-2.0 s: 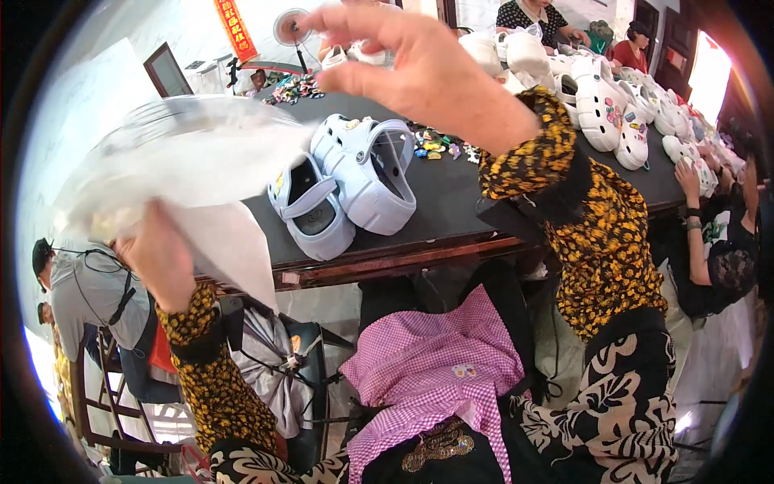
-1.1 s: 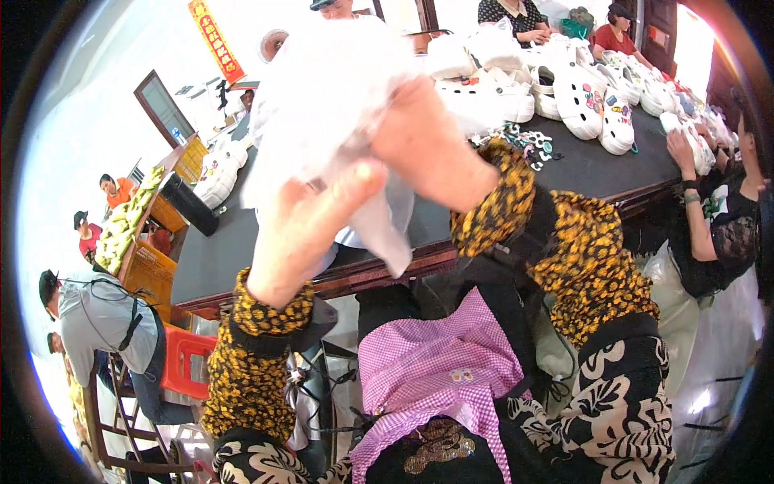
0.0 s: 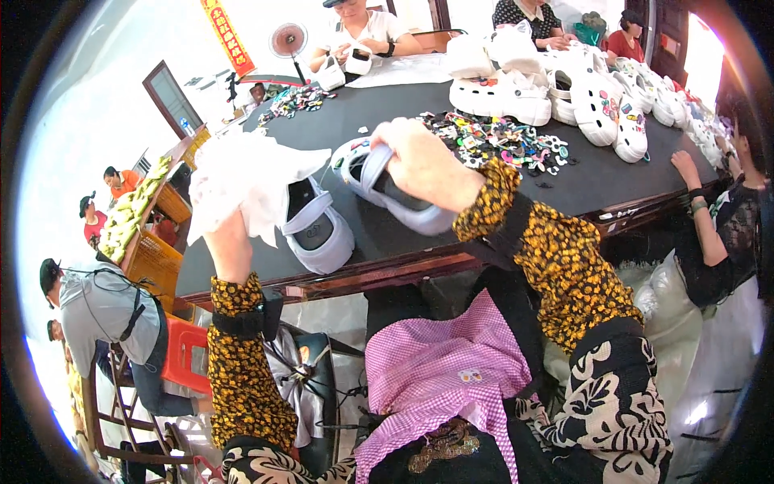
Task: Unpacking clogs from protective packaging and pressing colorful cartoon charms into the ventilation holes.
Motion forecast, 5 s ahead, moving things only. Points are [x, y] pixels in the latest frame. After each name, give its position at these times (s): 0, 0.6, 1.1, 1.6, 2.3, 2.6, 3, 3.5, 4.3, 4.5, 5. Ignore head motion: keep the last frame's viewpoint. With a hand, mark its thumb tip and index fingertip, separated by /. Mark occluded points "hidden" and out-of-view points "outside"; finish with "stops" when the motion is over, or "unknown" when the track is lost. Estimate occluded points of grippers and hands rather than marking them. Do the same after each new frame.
translucent white plastic bag: [246, 179] [326, 191] [515, 90] [329, 189] [333, 238] [327, 233] [338, 221] [336, 201] [339, 205] [335, 202] [314, 157]
light blue clog with soccer ball charm: [314, 224] [309, 221] [305, 219] [359, 260] [329, 218] [329, 218] [331, 218] [333, 208] [338, 193] [349, 183] [359, 156]
light blue clog with colorful charms: [389, 188] [391, 164] [391, 164] [391, 164] [391, 164] [391, 164] [391, 164] [391, 164] [404, 206] [411, 206] [390, 207]
left hand: [231, 196]/[228, 176] [313, 192]/[302, 127] [324, 232]/[311, 222] [357, 273]/[346, 262] [354, 274]/[335, 258] [354, 270]/[329, 246] [357, 275]/[331, 232] [365, 279]/[338, 240] [330, 275]/[328, 255] [325, 275]/[327, 252] [283, 190]/[294, 168]
right hand: [394, 154]/[378, 143] [368, 207]/[343, 87] [530, 90]/[518, 60] [343, 174]/[327, 153] [339, 220]/[337, 212] [337, 212]/[333, 199] [356, 221]/[341, 203] [345, 258]/[351, 231] [424, 245]/[435, 196] [411, 287]/[430, 228] [361, 292]/[356, 244]

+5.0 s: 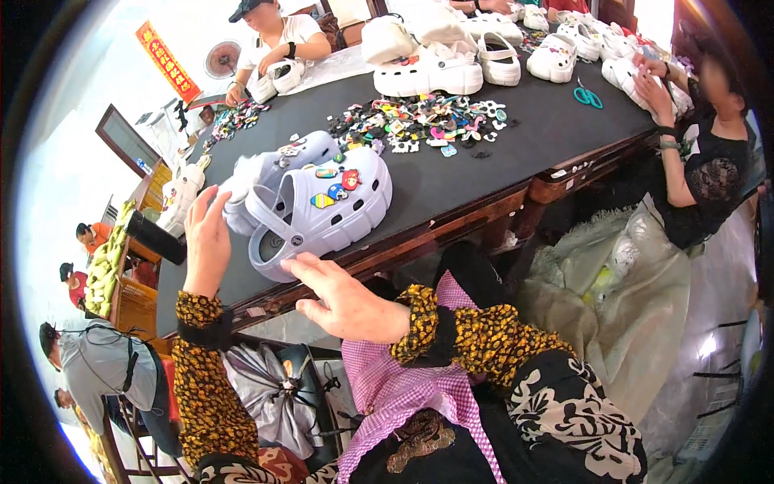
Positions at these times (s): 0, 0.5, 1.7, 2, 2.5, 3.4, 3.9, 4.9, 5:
light blue clog with colorful charms: [321, 212] [324, 209] [315, 191] [324, 199] [324, 202] [310, 203] stops
left hand: [220, 217]/[224, 194] [263, 204]/[251, 203] [300, 206]/[300, 201] [308, 204]/[307, 198] [309, 202]/[306, 199] [314, 201]/[311, 203] [313, 202]/[311, 207] [305, 199]/[306, 200] [304, 198]/[306, 198]
right hand: [304, 302]/[289, 256] [407, 214]/[388, 203] [355, 115]/[343, 121] [351, 119]/[339, 124] [349, 126]/[339, 130] [312, 165]/[308, 155] [312, 170]/[306, 156] [315, 186]/[316, 176] [314, 188]/[313, 177]

